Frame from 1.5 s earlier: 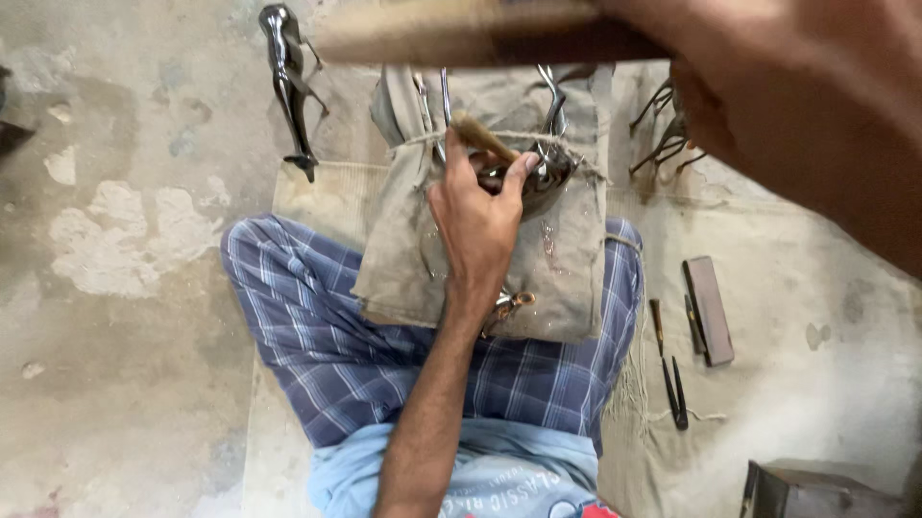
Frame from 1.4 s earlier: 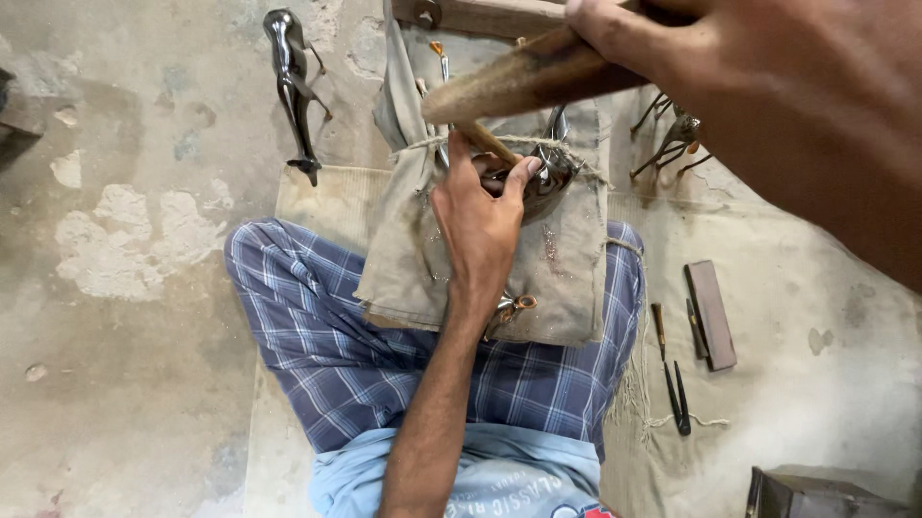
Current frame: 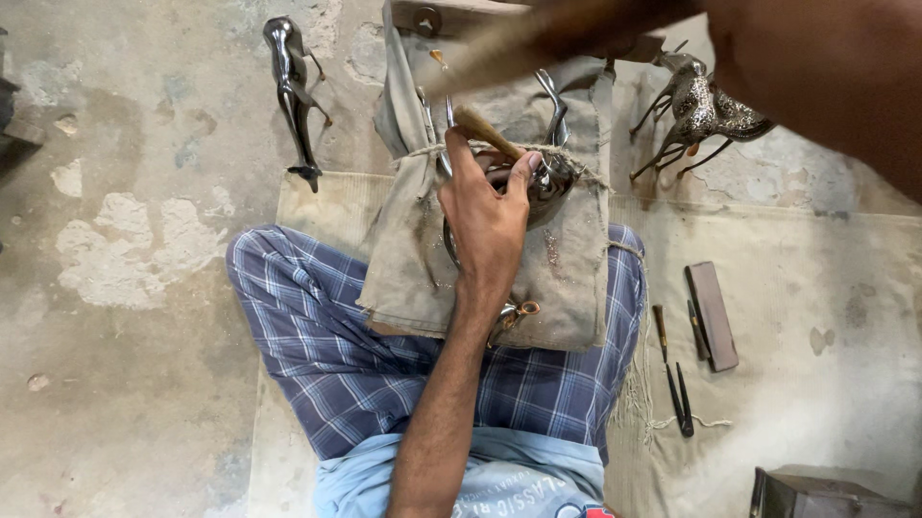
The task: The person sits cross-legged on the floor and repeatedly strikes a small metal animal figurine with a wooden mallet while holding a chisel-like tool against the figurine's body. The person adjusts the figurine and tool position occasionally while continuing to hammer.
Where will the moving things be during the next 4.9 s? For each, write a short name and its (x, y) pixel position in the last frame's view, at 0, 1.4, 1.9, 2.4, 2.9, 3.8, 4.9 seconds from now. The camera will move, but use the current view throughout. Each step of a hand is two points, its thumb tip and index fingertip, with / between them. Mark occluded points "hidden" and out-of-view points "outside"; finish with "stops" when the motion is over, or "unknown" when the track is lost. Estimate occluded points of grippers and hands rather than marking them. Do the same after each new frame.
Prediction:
flat wooden mallet stick: (576, 32) (798, 54) (815, 78) (768, 96) (713, 164) (729, 183) (735, 147)
wooden-handled chisel: (496, 141) (562, 132) (582, 139) (585, 146) (581, 139) (598, 176) (589, 153)
left hand: (535, 155)/(481, 127) (558, 163)/(560, 110) (561, 177)/(584, 118) (565, 182)/(590, 122) (564, 170)/(589, 116) (552, 179)/(607, 150) (563, 188)/(595, 128)
right hand: (712, 24)/(742, 22) (794, 92)/(770, 49) (800, 135)/(823, 51) (804, 172)/(839, 81) (747, 225)/(752, 153) (784, 213)/(789, 167) (805, 205)/(821, 116)

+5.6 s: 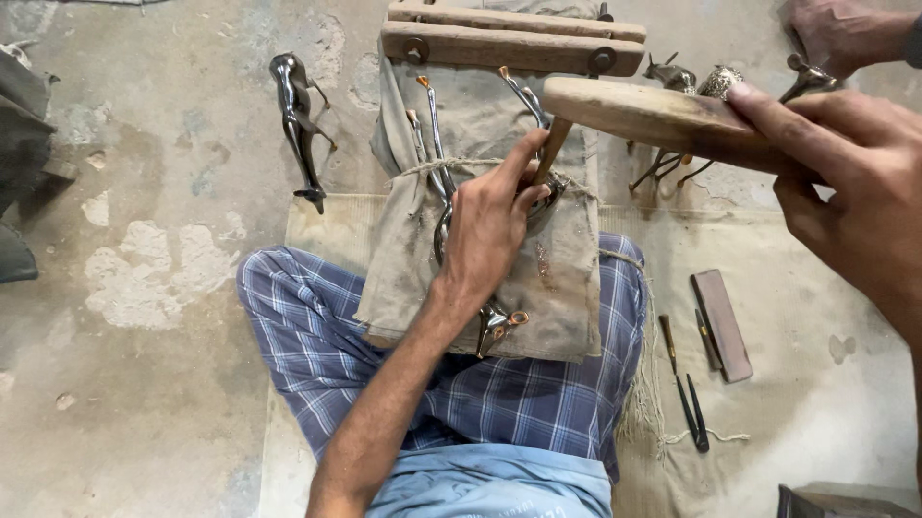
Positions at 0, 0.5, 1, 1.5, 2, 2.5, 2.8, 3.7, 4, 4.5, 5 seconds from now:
flat wooden mallet stick: (684, 124) (640, 137) (653, 131) (625, 86) (570, 110) (562, 110) (556, 97) (642, 124) (660, 118) (779, 116) (759, 183)
wooden-handled chisel: (550, 152) (507, 171) (507, 166) (496, 165) (496, 169) (497, 165) (498, 166) (521, 160) (533, 159) (564, 177) (586, 192)
left hand: (535, 180)/(545, 127) (527, 195)/(497, 146) (526, 187)/(507, 157) (524, 181)/(496, 161) (522, 183)/(494, 160) (521, 178)/(493, 157) (522, 183)/(494, 159) (534, 190)/(518, 150) (538, 192)/(528, 144) (550, 207)/(569, 148) (554, 217)/(593, 176)
right hand: (776, 165)/(749, 79) (762, 148)/(688, 86) (779, 153)/(704, 87) (766, 128)/(686, 66) (703, 105)/(593, 51) (666, 112)/(585, 56) (693, 117)/(609, 53) (758, 157)/(702, 75) (765, 163)/(730, 71) (777, 186)/(825, 97) (755, 241)/(771, 183)

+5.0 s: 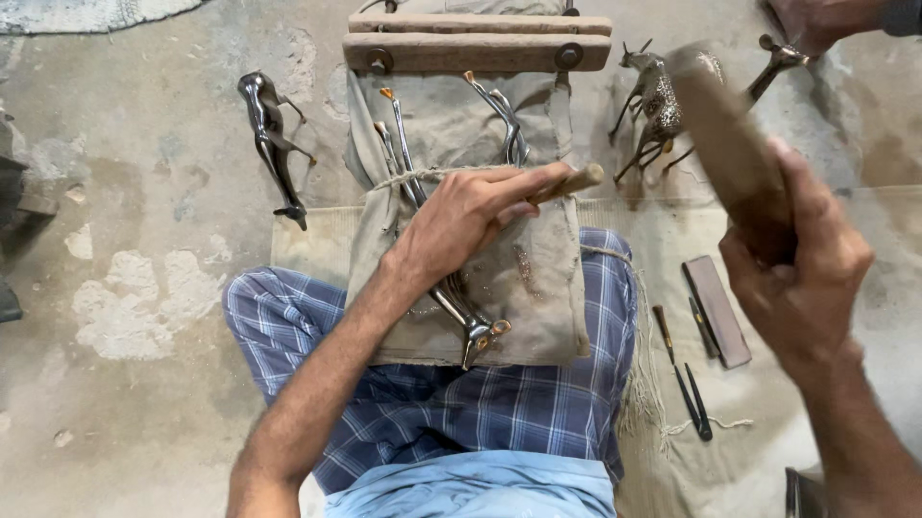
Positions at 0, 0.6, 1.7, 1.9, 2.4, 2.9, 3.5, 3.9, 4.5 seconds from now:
flat wooden mallet stick: (738, 165) (673, 241) (685, 266) (664, 266) (620, 264) (719, 258) (709, 245) (694, 222) (710, 103)
wooden-handled chisel: (562, 187) (576, 206) (581, 223) (587, 233) (570, 190) (578, 199) (579, 205) (578, 172) (535, 139)
left hand: (533, 215)/(567, 170) (536, 215)/(586, 193) (533, 202)/(596, 203) (534, 205)/(596, 206) (536, 212)/(581, 165) (533, 211)/(584, 179) (541, 196)/(586, 184) (525, 181)/(565, 161) (507, 181)/(524, 128)
right hand: (739, 224)/(748, 165) (687, 286)/(718, 240) (653, 299)/(674, 298) (641, 307)/(668, 302) (622, 319)/(645, 261) (678, 300)/(735, 254) (665, 298)/(713, 244) (678, 277)/(715, 222) (722, 177)/(735, 88)

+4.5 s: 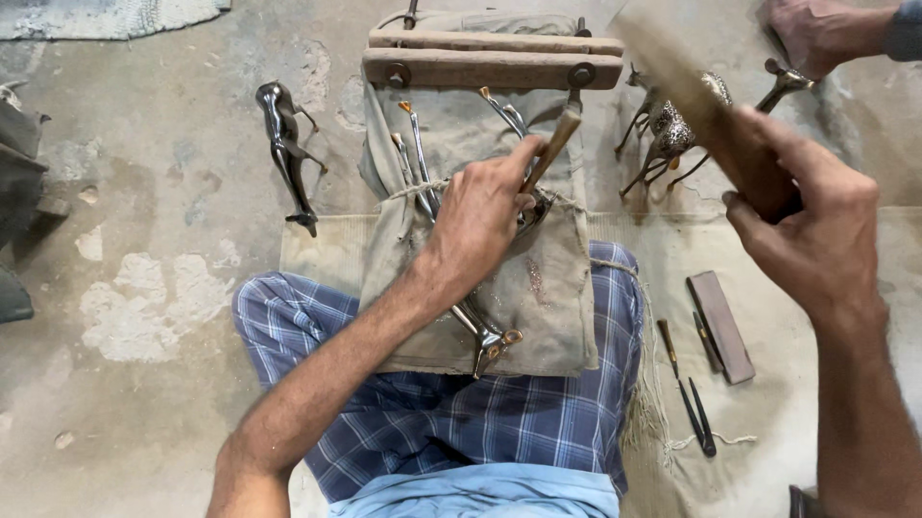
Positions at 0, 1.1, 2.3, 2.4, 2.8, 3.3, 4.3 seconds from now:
flat wooden mallet stick: (720, 127) (657, 108) (717, 211) (734, 218) (725, 246) (720, 340) (699, 268)
wooden-handled chisel: (547, 155) (511, 164) (576, 190) (578, 193) (583, 202) (587, 254) (603, 233)
left hand: (519, 195)/(538, 144) (518, 201)/(503, 139) (546, 221)/(580, 169) (549, 220)/(584, 171) (547, 219)/(593, 184) (559, 230)/(603, 230) (561, 233)/(610, 215)
right hand: (730, 198)/(745, 113) (730, 170)/(698, 82) (733, 260)/(759, 203) (714, 269)/(759, 209) (693, 295)/(732, 246) (648, 328)/(675, 317) (626, 316)/(656, 302)

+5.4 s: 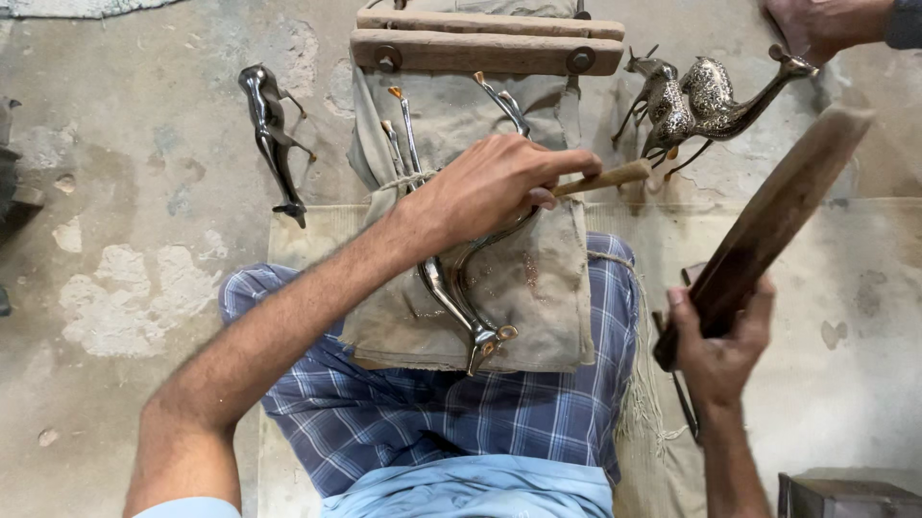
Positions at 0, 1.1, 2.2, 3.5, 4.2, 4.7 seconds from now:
flat wooden mallet stick: (759, 237) (735, 159) (693, 96) (760, 170) (738, 294) (707, 236)
wooden-handled chisel: (595, 181) (540, 140) (533, 140) (589, 174) (597, 217) (564, 155)
left hand: (557, 193)/(596, 168) (538, 181)/(536, 126) (533, 179)/(529, 128) (551, 204)/(589, 153) (559, 202)/(604, 193) (541, 191)/(561, 138)
right hand: (679, 290)/(720, 269) (740, 229)/(775, 145) (768, 145)/(748, 41) (736, 247)/(764, 190) (682, 303)/(732, 272) (676, 295)/(722, 240)

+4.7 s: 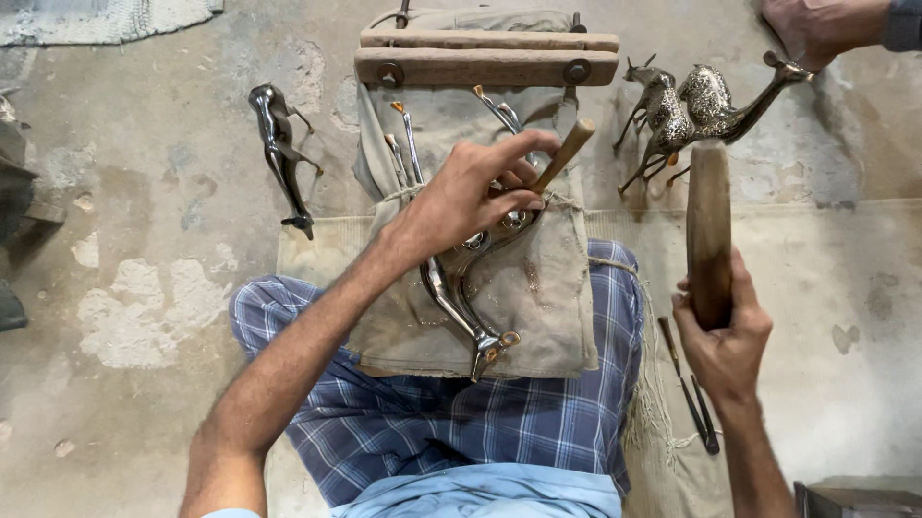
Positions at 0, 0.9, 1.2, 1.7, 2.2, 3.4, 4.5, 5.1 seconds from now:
flat wooden mallet stick: (709, 237) (788, 235) (706, 312) (689, 286) (658, 282) (691, 268) (726, 232) (673, 253)
wooden-handled chisel: (559, 161) (547, 140) (588, 174) (615, 193) (604, 196) (611, 188) (597, 190) (598, 190)
left hand: (538, 197)/(556, 144) (541, 187)/(546, 130) (571, 216)/(586, 165) (572, 212)/(609, 186) (566, 187)/(602, 181) (564, 187)/(608, 173) (552, 197)/(598, 171) (558, 199)/(595, 168)
right hand: (679, 297)/(724, 241) (703, 293)/(737, 257) (611, 343)/(623, 334) (636, 329)/(652, 315) (625, 325)/(650, 287) (651, 321)/(693, 265) (682, 305)/(732, 245) (674, 323)/(720, 262)

